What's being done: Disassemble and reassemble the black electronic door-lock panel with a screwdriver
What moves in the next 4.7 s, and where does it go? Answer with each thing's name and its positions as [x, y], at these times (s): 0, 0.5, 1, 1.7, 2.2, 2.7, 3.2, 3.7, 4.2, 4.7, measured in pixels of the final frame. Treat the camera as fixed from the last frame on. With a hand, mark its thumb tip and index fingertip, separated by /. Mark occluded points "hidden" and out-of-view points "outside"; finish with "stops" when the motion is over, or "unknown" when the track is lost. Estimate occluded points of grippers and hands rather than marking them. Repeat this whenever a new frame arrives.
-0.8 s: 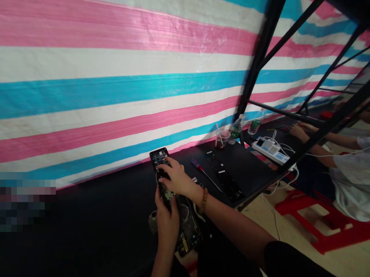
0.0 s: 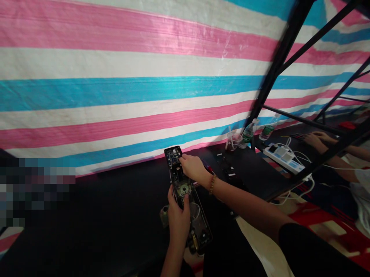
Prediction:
white wrapped cable: hidden [217, 186] [214, 173] stops
left hand: [186, 194]/[173, 185] [167, 189]/[160, 183] [167, 158]/[165, 156] [168, 162]/[165, 154] [167, 162]/[166, 156] [167, 163]/[167, 158] [167, 163]/[168, 159] [168, 163]/[166, 158] [168, 162]/[164, 156] [168, 162]/[164, 155]
right hand: [183, 163]/[181, 163] [204, 154]/[203, 151] [178, 156]/[177, 149] [181, 156]/[178, 151] [179, 158]/[177, 153] [179, 159]/[177, 155] [178, 160]/[177, 158] [180, 158]/[178, 157] [181, 155]/[176, 160] [182, 155]/[175, 162]

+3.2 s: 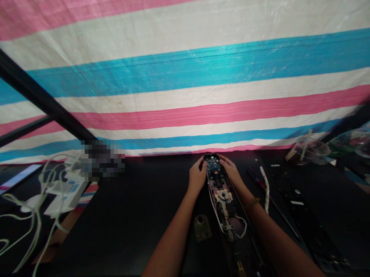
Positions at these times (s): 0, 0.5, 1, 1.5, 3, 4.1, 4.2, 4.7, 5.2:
right hand: [219, 160]/[217, 156] [222, 159]/[218, 156] [224, 157]/[217, 160] [226, 157]/[215, 162] [222, 159]/[219, 160] [227, 159]/[219, 158] [226, 159]/[220, 155] [223, 160]/[220, 155] [222, 161]/[218, 157]

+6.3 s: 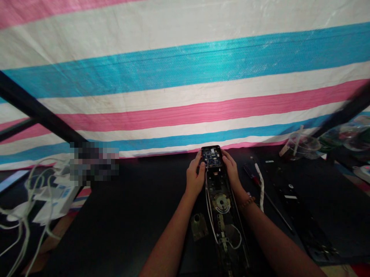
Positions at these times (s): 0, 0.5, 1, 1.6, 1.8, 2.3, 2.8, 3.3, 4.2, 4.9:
right hand: [223, 156]/[219, 150] [220, 157]/[217, 152] [218, 159]/[215, 156] [219, 157]/[216, 155] [220, 157]/[216, 153] [220, 157]/[216, 154] [221, 156]/[214, 157] [221, 156]/[215, 158] [219, 156]/[216, 152] [220, 157]/[217, 152]

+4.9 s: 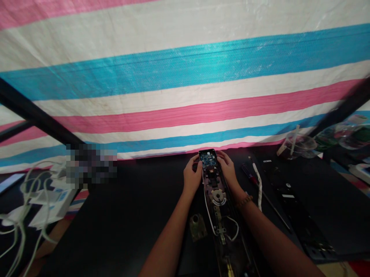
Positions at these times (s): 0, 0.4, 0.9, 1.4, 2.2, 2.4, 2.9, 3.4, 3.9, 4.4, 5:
right hand: [218, 157]/[216, 153] [218, 157]/[214, 156] [221, 156]/[214, 154] [218, 156]/[215, 153] [215, 159]/[212, 156] [216, 158]/[213, 157] [217, 156]/[215, 163] [220, 157]/[215, 160] [220, 158]/[216, 154] [217, 158]/[214, 153] [216, 159]/[213, 153]

